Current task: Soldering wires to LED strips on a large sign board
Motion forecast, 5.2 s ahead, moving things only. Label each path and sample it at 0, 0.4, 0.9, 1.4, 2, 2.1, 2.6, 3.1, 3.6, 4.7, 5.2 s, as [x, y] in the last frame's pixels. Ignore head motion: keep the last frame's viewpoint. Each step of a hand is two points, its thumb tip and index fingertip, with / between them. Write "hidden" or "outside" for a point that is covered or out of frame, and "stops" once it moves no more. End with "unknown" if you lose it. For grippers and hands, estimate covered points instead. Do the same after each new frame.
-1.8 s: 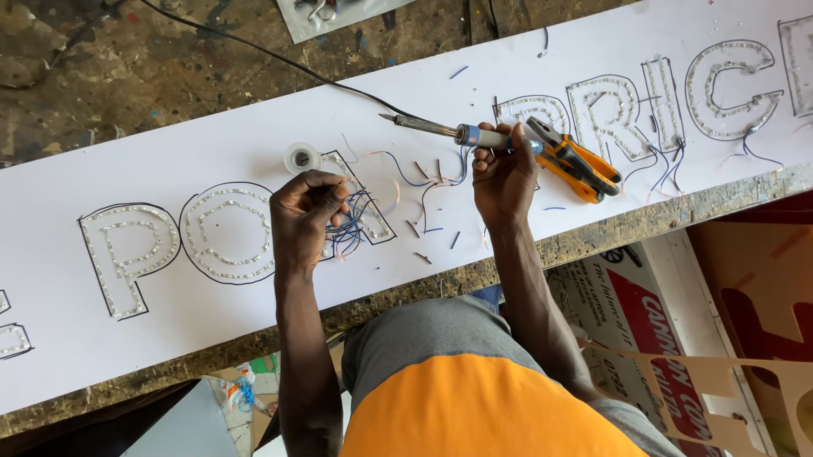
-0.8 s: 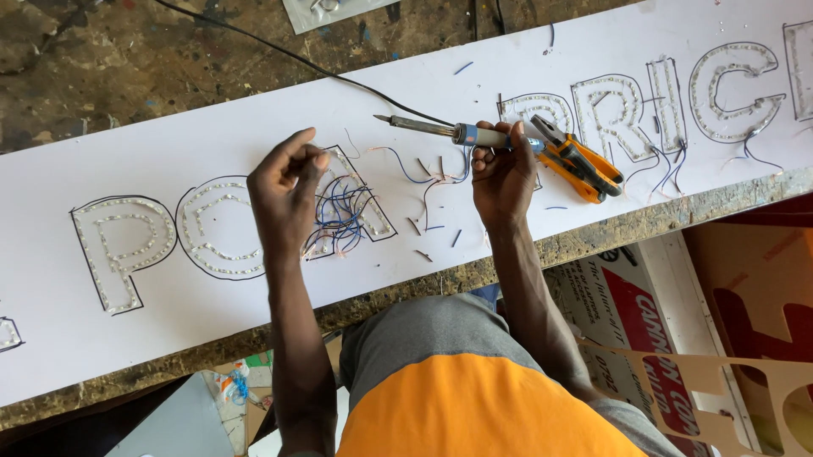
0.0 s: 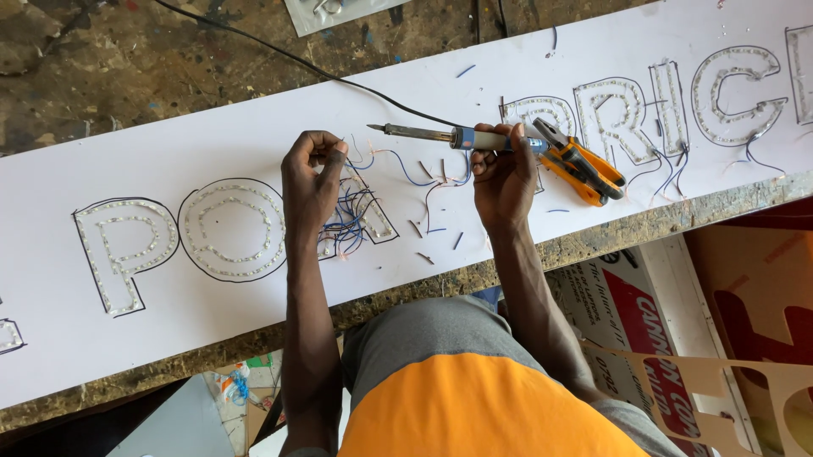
blue and grey soldering iron: [461, 138] [461, 137] [455, 138] [454, 139] [441, 144] [440, 144] [436, 144] [436, 142] [458, 139] [485, 129] [490, 129]
short blue wire: [360, 168] [363, 177] [360, 173] [350, 165] [339, 167] [338, 168] [337, 168] [338, 168] [344, 194] hidden hidden
left hand: [342, 144]/[341, 150] [342, 145]/[341, 149] [341, 141]/[341, 144] [337, 133]/[340, 130] [335, 137]/[327, 124] [334, 137]/[327, 126] [337, 137]/[328, 129] [340, 138]/[330, 129] [347, 170]/[340, 164] [412, 193]/[428, 182] [421, 222]/[438, 227]
right hand: [522, 129]/[499, 130] [521, 129]/[498, 130] [515, 127]/[493, 130] [515, 132]/[497, 134] [498, 140]/[482, 140] [495, 140]/[480, 139] [491, 139]/[475, 139] [490, 137]/[474, 138] [516, 133]/[497, 135] [537, 132]/[517, 130] [543, 133]/[522, 131]

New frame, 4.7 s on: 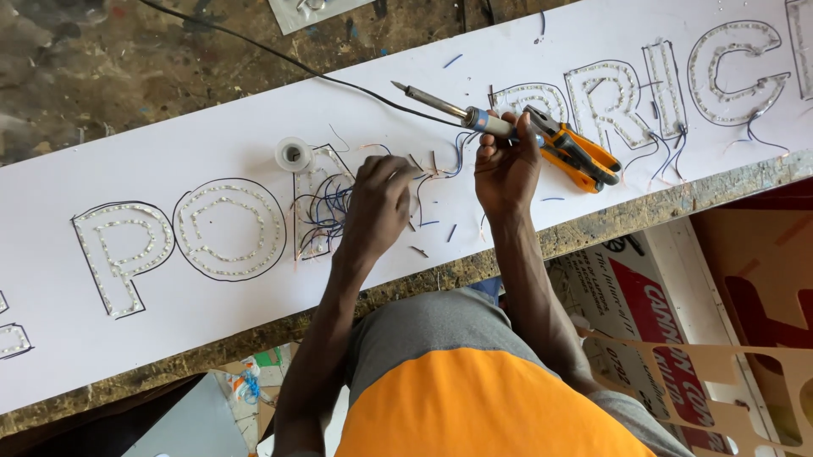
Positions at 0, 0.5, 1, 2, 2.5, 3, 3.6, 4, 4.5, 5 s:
blue and grey soldering iron: [474, 118] [479, 118] [478, 121] [435, 134] [421, 132] [418, 131] [418, 130] [417, 131] [418, 132] [440, 127]
short blue wire: [418, 194] [421, 196] [409, 201] [317, 171] [324, 157] [324, 156] [324, 156] [325, 156] [324, 156] [341, 185]
left hand: [402, 185]/[418, 174] [414, 215]/[431, 219] [417, 195]/[426, 196] [306, 138]/[309, 137] [318, 137]/[323, 143] [321, 136]/[325, 141] [322, 135]/[326, 141] [322, 134]/[326, 140] [322, 136]/[326, 141] [332, 158]/[341, 160]
right hand: [526, 118]/[507, 118] [532, 119]/[511, 118] [531, 121]/[509, 120] [491, 123]/[474, 127] [476, 124]/[462, 125] [471, 125]/[456, 125] [472, 123]/[456, 124] [469, 124]/[455, 124] [471, 123]/[455, 125] [499, 119]/[479, 121]

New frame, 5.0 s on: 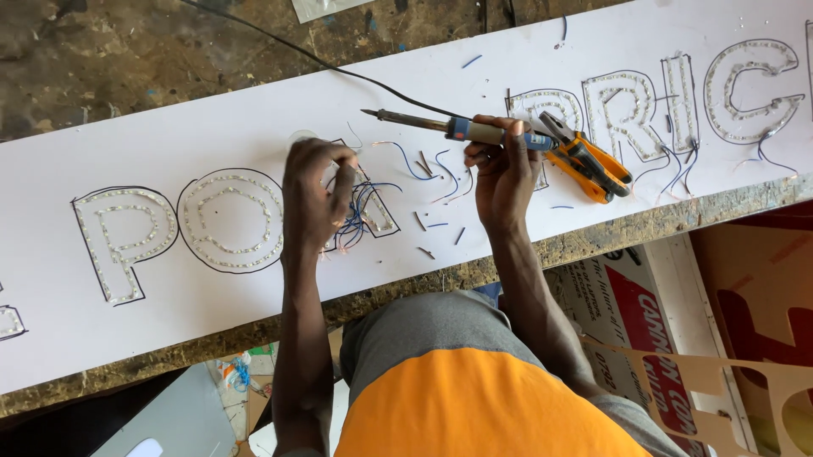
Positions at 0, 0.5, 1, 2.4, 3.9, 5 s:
blue and grey soldering iron: [457, 128] [487, 126] [499, 121] [460, 132] [450, 137] [436, 137]
short blue wire: [448, 173] [448, 173] [460, 175] [325, 164] [335, 173] [339, 167]
left hand: [347, 155]/[356, 158] [403, 190]/[395, 180] [443, 161]/[444, 154] [329, 135]/[334, 133] stops
right hand: [518, 124]/[497, 125] [548, 128]/[526, 124] [558, 127]/[536, 123] [523, 124]/[498, 125] [513, 129]/[490, 130] [491, 133]/[475, 134]

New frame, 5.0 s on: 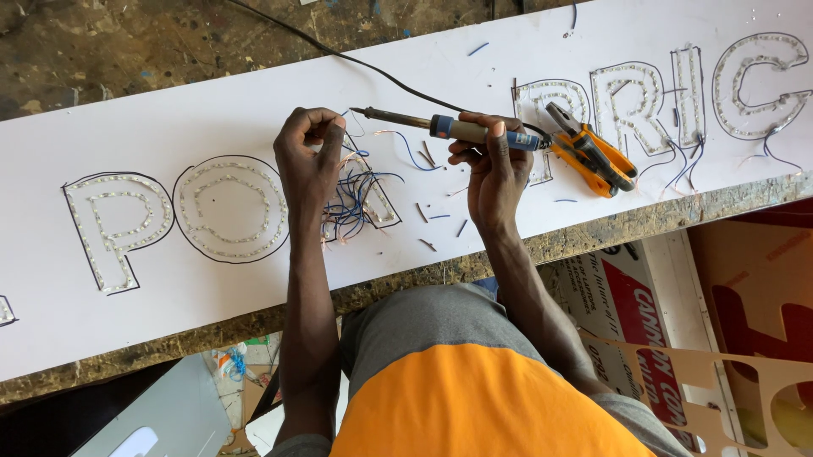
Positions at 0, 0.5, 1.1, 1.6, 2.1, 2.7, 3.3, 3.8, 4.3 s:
blue and grey soldering iron: [443, 127] [443, 128] [458, 125] [471, 126] [471, 126] [473, 126] [484, 119] [489, 118] [491, 115]
short blue wire: [344, 155] [347, 156] [345, 171] [356, 187] [354, 188] [347, 187] hidden hidden hidden
short blue wire: [410, 155] [410, 155] [410, 155] [410, 155] [410, 155] [410, 155] [410, 155] [413, 152] [399, 125]
left hand: [339, 121]/[342, 124] [341, 123]/[345, 127] [339, 136]/[343, 139] [355, 170]/[355, 159] [348, 165]/[354, 160] [338, 161]/[342, 156] [397, 171]/[409, 163] [428, 176]/[434, 169] [377, 152]/[383, 149]
right hand: [500, 124]/[483, 125] [499, 126]/[482, 126] [518, 123]/[498, 123] [536, 123]/[512, 122] [535, 121]/[511, 120] [536, 122]/[512, 121] [545, 121]/[521, 120] [550, 122]/[528, 119] [553, 118]/[530, 116]

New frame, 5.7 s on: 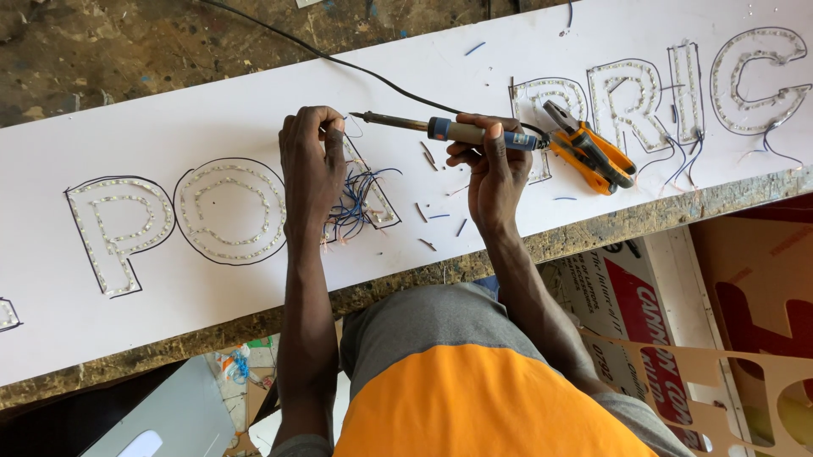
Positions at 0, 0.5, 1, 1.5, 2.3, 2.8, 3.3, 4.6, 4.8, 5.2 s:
blue and grey soldering iron: [441, 128] [440, 129] [441, 128] [446, 127] [512, 103] [516, 102] [484, 111] [457, 123] stops
short dark blue wire: [474, 163] [474, 163] [474, 163] [474, 163] [474, 163] [485, 135] [352, 159] [346, 152] stops
left hand: [334, 122]/[340, 127] [339, 121]/[345, 123] [338, 123]/[344, 125] [336, 123]/[343, 130] [448, 162]/[452, 152] [476, 146]/[477, 143] [343, 124]/[343, 117] [337, 121]/[339, 128] stops
right hand: [497, 126]/[479, 126] [496, 126]/[478, 126] [496, 126]/[479, 125] [504, 121]/[485, 123] [569, 115]/[546, 108] [574, 115]/[550, 108] [548, 113]/[524, 109] [518, 117]/[498, 117] stops

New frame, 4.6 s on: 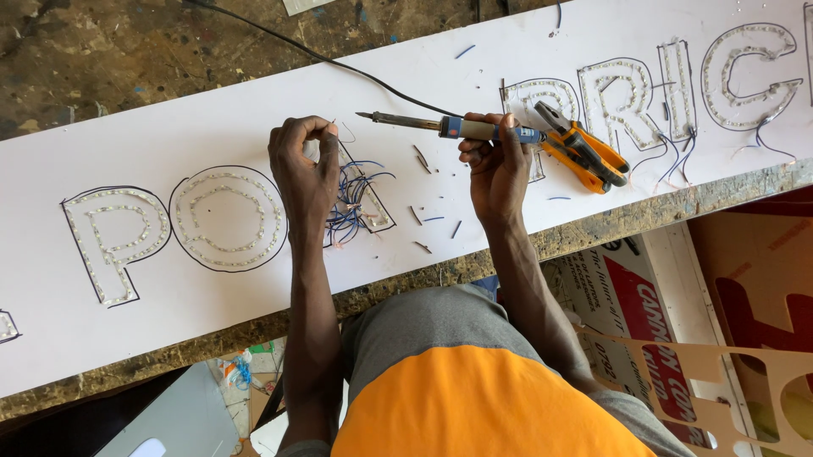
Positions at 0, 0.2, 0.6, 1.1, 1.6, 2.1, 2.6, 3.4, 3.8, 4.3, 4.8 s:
blue and grey soldering iron: [450, 127] [450, 127] [449, 126] [443, 127] [443, 126] [445, 127] [445, 126] [443, 128] [435, 133] [430, 133] [427, 133]
right hand: [510, 120]/[490, 120] [509, 120]/[490, 120] [510, 119]/[489, 118] [501, 119]/[482, 119] [501, 118]/[482, 120] [505, 119]/[486, 120] [506, 119]/[486, 120] [501, 123]/[483, 124] [490, 125]/[472, 128] [482, 127]/[466, 128] [479, 127]/[463, 127]

